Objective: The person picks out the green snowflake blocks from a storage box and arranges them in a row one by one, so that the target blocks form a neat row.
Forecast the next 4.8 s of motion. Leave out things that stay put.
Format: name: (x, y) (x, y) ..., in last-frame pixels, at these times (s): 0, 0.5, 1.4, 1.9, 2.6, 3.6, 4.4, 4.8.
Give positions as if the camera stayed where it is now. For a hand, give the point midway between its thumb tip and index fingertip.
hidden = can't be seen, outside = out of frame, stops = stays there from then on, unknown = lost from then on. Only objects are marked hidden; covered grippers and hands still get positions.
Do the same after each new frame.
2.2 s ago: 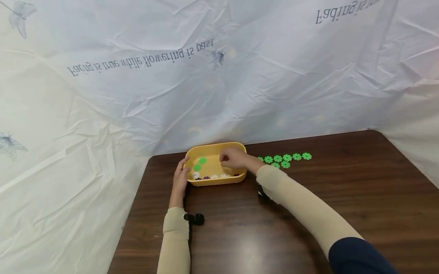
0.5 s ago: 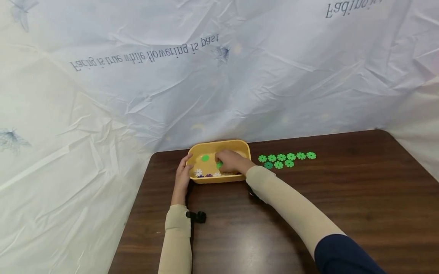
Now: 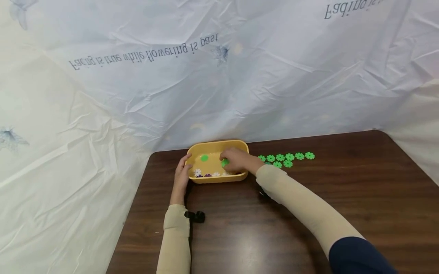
green snowflake block: (225, 162) (228, 161) (251, 159) (269, 161) (289, 162) (299, 162) stops
right hand: (225, 166) (225, 163) (250, 164) (268, 164) (289, 165) (298, 166) (246, 156) (224, 157)

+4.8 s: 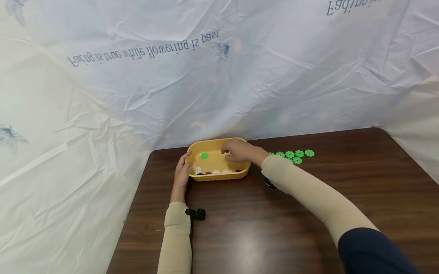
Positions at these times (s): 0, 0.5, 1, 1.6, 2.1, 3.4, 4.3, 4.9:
green snowflake block: (204, 156) (204, 156) (213, 161) (219, 165) (224, 160) (276, 149) (309, 160) (309, 160)
right hand: (224, 155) (211, 160) (220, 166) (223, 166) (221, 163) (275, 152) (309, 165) (310, 165)

